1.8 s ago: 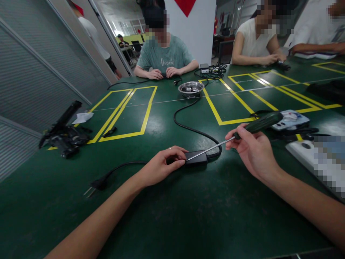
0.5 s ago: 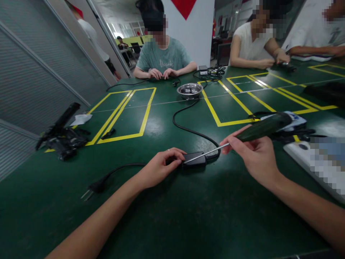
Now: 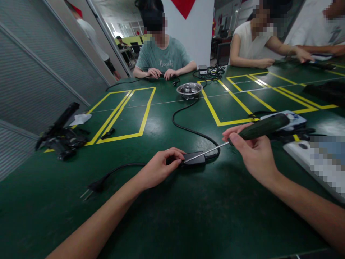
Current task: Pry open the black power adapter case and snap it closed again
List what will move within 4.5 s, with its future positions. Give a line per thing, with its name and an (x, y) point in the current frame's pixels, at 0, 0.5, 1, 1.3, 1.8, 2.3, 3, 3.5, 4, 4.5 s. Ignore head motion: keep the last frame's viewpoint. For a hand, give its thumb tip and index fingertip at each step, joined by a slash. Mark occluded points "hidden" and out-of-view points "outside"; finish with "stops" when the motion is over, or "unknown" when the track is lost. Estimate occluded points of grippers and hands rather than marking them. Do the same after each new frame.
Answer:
green-handled screwdriver: (248, 134) (242, 132) (244, 134) (245, 125) (229, 143) (236, 140) (236, 135) (241, 139) stops
black adapter top cover: (194, 158) (194, 158) (194, 158) (194, 159) (194, 159) (133, 138) (131, 135) (200, 164) (213, 146) (229, 136)
black adapter bottom shell: (194, 165) (194, 166) (194, 166) (194, 166) (196, 166) (135, 143) (132, 140) (137, 143) (135, 143) (134, 143)
left hand: (181, 160)/(184, 162) (182, 161)/(184, 162) (181, 161)/(184, 162) (182, 161)/(184, 162) (193, 170)/(198, 154) (137, 141)/(135, 133) (136, 138)/(133, 128) (195, 175)/(201, 155) (158, 145)/(154, 135) (138, 142)/(132, 139)
right hand: (233, 135)/(232, 133) (241, 131)/(235, 122) (238, 132)/(237, 125) (245, 123)/(243, 120) (225, 141)/(226, 139) (233, 139)/(237, 134) (233, 135)/(239, 133) (207, 170)/(200, 156) (219, 146)/(214, 139) (236, 125)/(223, 129)

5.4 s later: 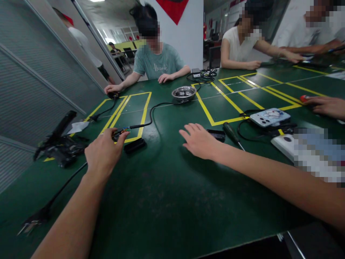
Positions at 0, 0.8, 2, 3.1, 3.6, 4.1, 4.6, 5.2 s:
black adapter bottom shell: (135, 146) (164, 137) (192, 165) (189, 172) (190, 174) (189, 170) stops
adapter circuit board with power cord: (119, 133) (124, 136) (188, 159) (189, 166) (189, 168) (188, 164) stops
left hand: (129, 134)/(117, 133) (133, 136)/(122, 135) (186, 166)/(181, 155) (186, 177)/(190, 163) (185, 177)/(192, 163) (185, 175)/(191, 160) (184, 177)/(187, 157) (175, 167)/(172, 171)
right hand: (184, 144)/(180, 133) (168, 143)/(164, 140) (202, 161)/(194, 152) (203, 166)/(198, 163) (203, 167)/(197, 164) (205, 162)/(199, 162) stops

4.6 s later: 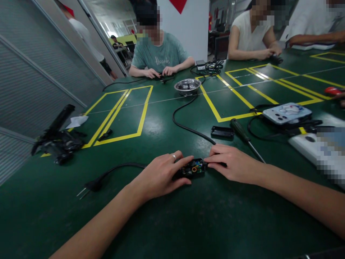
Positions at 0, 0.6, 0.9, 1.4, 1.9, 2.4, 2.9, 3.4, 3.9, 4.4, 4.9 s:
black adapter top cover: (222, 132) (222, 132) (222, 132) (222, 132) (219, 133) (226, 128) (216, 147) (216, 149) (188, 165) (191, 164) (197, 167)
left hand: (188, 180)/(191, 157) (177, 169)/(173, 172) (178, 169)/(174, 171) (180, 169)/(186, 170) (181, 172)/(186, 169) (189, 182)/(186, 168) (190, 179)/(190, 161) (184, 180)/(188, 161) (177, 174)/(176, 171) (189, 175)/(185, 143) (202, 182)/(208, 157)
right hand: (211, 166)/(204, 163) (210, 165)/(205, 164) (211, 165)/(205, 164) (210, 165)/(204, 163) (223, 138)/(220, 132) (226, 132)/(224, 125) (218, 139)/(211, 139) (215, 156)/(209, 143) (192, 176)/(186, 159) (222, 131)/(222, 126) (235, 132)/(239, 126)

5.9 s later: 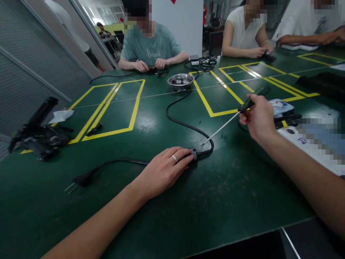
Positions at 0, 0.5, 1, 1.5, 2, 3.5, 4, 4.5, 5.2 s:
right hand: (252, 96)/(252, 100) (254, 94)/(261, 92) (259, 94)/(258, 100) (255, 96)/(254, 104) (254, 97)/(251, 104) (250, 98)/(251, 106) (252, 96)/(249, 102) (259, 92)/(249, 102) (270, 90)/(248, 98)

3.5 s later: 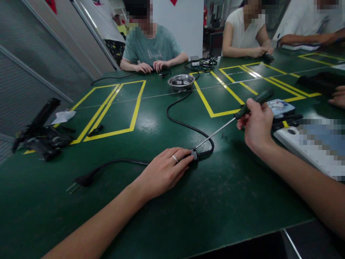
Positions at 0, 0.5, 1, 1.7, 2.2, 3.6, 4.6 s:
green-handled screwdriver: (243, 112) (245, 114) (245, 112) (244, 110) (242, 107) (249, 113) (288, 92)
left hand: (185, 168)/(194, 158) (186, 167)/(195, 158) (186, 167)/(195, 158) (185, 168)/(195, 158) (186, 168)/(196, 158) (186, 166)/(195, 154) (184, 169)/(186, 148)
right hand: (250, 98)/(251, 106) (252, 97)/(249, 102) (259, 92)/(249, 102) (270, 90)/(248, 99) (255, 95)/(245, 102) (261, 95)/(250, 102) (285, 85)/(294, 82)

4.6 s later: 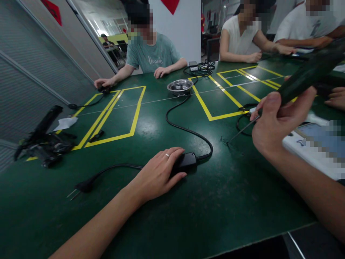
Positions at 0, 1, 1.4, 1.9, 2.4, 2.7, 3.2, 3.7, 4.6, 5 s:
green-handled screwdriver: (280, 97) (236, 119) (227, 126) stops
left hand: (184, 173)/(185, 152) (175, 160)/(180, 151) (170, 151)/(179, 159) (171, 152)/(178, 162) (176, 160)/(179, 163) (176, 161)/(178, 162) (177, 164)/(177, 164) (176, 163)/(178, 160) (178, 167)/(181, 155) (178, 168)/(181, 155)
right hand: (276, 91)/(285, 88) (247, 105)/(240, 109) (235, 114)/(229, 120) (236, 114)/(231, 119) (234, 114)/(231, 119) (237, 113)/(233, 119) (237, 114)/(234, 118) (238, 113)/(234, 117) (235, 117)/(234, 114) (238, 114)/(233, 114)

